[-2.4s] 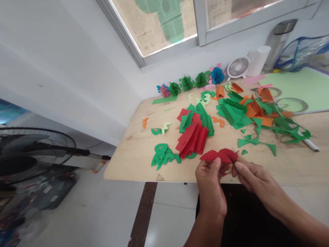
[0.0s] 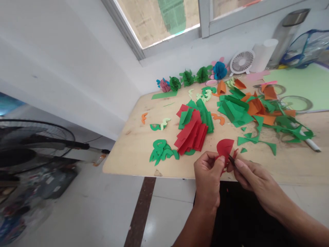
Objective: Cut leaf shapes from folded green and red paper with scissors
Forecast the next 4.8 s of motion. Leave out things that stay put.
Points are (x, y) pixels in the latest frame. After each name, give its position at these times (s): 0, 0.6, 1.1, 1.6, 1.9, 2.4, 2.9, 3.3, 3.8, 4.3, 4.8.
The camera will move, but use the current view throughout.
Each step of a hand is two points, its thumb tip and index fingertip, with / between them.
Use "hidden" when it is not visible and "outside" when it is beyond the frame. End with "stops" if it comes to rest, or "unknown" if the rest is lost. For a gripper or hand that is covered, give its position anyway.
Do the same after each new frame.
curvy red paper cutout: (225, 151) (225, 153) (226, 154) (225, 154) (226, 155) (225, 157) (224, 157) (224, 158) (226, 159) stops
right hand: (234, 159)/(244, 182) (233, 160)/(240, 182) (234, 161)/(234, 178) (233, 161)/(241, 181) (233, 161)/(235, 180) (231, 162)/(232, 179) (230, 162)/(232, 180) (232, 162)/(234, 179) (231, 162)/(231, 177) (231, 162)/(234, 180) (231, 163)/(236, 179)

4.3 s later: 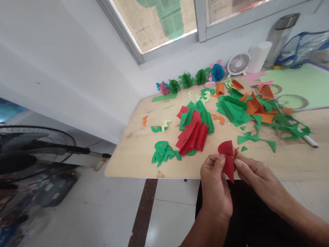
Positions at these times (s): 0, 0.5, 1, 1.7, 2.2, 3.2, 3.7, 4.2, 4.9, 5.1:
curvy red paper cutout: (228, 158) (228, 158) (228, 157) (229, 156) (230, 154) (229, 152) (226, 151) (233, 159) (225, 157) (231, 159)
small dark scissors: (234, 160) (234, 160) (234, 158) (234, 156) (234, 153) (233, 151) (231, 154) (249, 150) (255, 152) (247, 157)
left hand: (224, 154)/(223, 161) (224, 153)/(222, 158) (225, 152)/(224, 158) (225, 153)/(225, 157) (225, 150)/(227, 155) (224, 148)/(224, 151) (221, 147)/(222, 151) (229, 153)/(229, 157) (221, 148)/(221, 153) (228, 151)/(230, 155)
right hand: (233, 160)/(235, 177) (233, 161)/(238, 176) (234, 159)/(240, 177) (231, 158)/(232, 174) (232, 156)/(233, 173) (231, 152)/(234, 170) (232, 155)/(232, 171) (233, 154)/(237, 159) (241, 153)/(238, 156) (232, 159)/(236, 168)

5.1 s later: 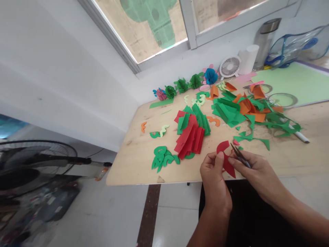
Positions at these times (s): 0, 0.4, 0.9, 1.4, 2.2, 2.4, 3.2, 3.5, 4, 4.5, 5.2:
curvy red paper cutout: (225, 159) (228, 155) (221, 150) (230, 154) (232, 154) (232, 154) (231, 155) (231, 155) (231, 155) (230, 155) (219, 148)
small dark scissors: (241, 156) (246, 153) (241, 157) (236, 168) (235, 168) (235, 167) (234, 167) (233, 166) (232, 166) (232, 165) (231, 159)
left hand: (222, 152)/(224, 156) (231, 162)/(230, 166) (219, 159)/(218, 162) (226, 161)/(225, 164) (229, 161)/(228, 165) (230, 161)/(228, 165) (230, 162)/(227, 165) (230, 162)/(227, 165) (228, 161)/(225, 165) (223, 160)/(222, 162) (218, 156)/(215, 158)
right hand: (226, 160)/(231, 168) (230, 155)/(233, 160) (242, 161)/(251, 182) (237, 167)/(238, 185) (234, 164)/(237, 183) (234, 164)/(238, 184) (233, 165)/(237, 184) (233, 165)/(238, 184) (232, 164)/(237, 183) (232, 163)/(237, 182) (232, 159)/(237, 175)

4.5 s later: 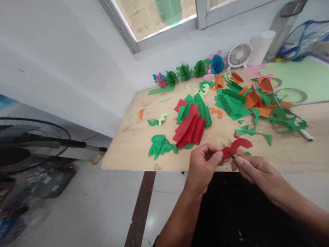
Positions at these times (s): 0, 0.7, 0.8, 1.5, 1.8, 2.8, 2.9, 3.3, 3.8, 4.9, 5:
curvy red paper cutout: (233, 148) (221, 138) (218, 135) (222, 136) (223, 136) (223, 137) (223, 138) (224, 138) (225, 139) (221, 138) (221, 137)
small dark scissors: (233, 158) (233, 152) (233, 153) (230, 151) (231, 151) (230, 151) (230, 151) (231, 151) (231, 152) (230, 154) (234, 152)
left hand: (226, 152)/(224, 155) (220, 148)/(216, 150) (219, 146)/(215, 147) (223, 146)/(222, 150) (223, 146)/(223, 151) (224, 148)/(223, 153) (224, 147)/(223, 151) (224, 146)/(224, 152) (224, 147)/(224, 152) (220, 144)/(220, 151) (219, 145)/(218, 151)
right hand: (234, 156)/(236, 175) (235, 152)/(236, 168) (234, 152)/(232, 167) (231, 149)/(241, 173) (231, 149)/(240, 172) (230, 150)/(230, 167) (230, 150)/(231, 167) (231, 150)/(233, 168) (230, 150)/(231, 168) (231, 153)/(232, 169) (236, 152)/(237, 169)

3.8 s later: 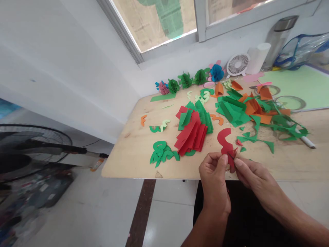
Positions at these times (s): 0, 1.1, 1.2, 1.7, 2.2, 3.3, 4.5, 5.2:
curvy red paper cutout: (227, 148) (223, 147) (223, 146) (228, 154) (216, 145) hidden (153, 144) (153, 144)
small dark scissors: (233, 159) (233, 161) (237, 159) (248, 156) (255, 150) (256, 154) (240, 160) (253, 159)
folded red paper rectangle: hidden hidden hidden hidden hidden hidden (213, 159) (238, 163)
left hand: (227, 154)/(227, 160) (222, 152)/(222, 159) (222, 152)/(221, 159) (226, 154)/(226, 159) (219, 150)/(216, 157) unknown
right hand: (233, 158)/(235, 176) (233, 161)/(235, 177) (238, 160)/(241, 177) (232, 161)/(233, 164) (242, 151)/(241, 157) (244, 156)/(240, 155) (229, 161)/(225, 160) (238, 161)/(236, 163)

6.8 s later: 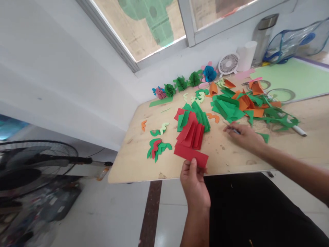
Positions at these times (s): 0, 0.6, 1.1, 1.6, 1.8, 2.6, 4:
small dark scissors: (234, 130) (235, 127) (228, 123) stops
folded red paper rectangle: (191, 155) (203, 122) (206, 109) (209, 110) stops
left hand: (196, 158)/(195, 162) (211, 122)/(209, 123) (213, 108)/(213, 111) (217, 107)/(216, 114) (216, 108)/(217, 114) (216, 110)/(216, 115) (215, 111)/(216, 116)
right hand: (227, 132)/(224, 134) (231, 118)/(225, 127) (225, 115)/(223, 126) (225, 115)/(223, 124) (225, 115)/(226, 127) stops

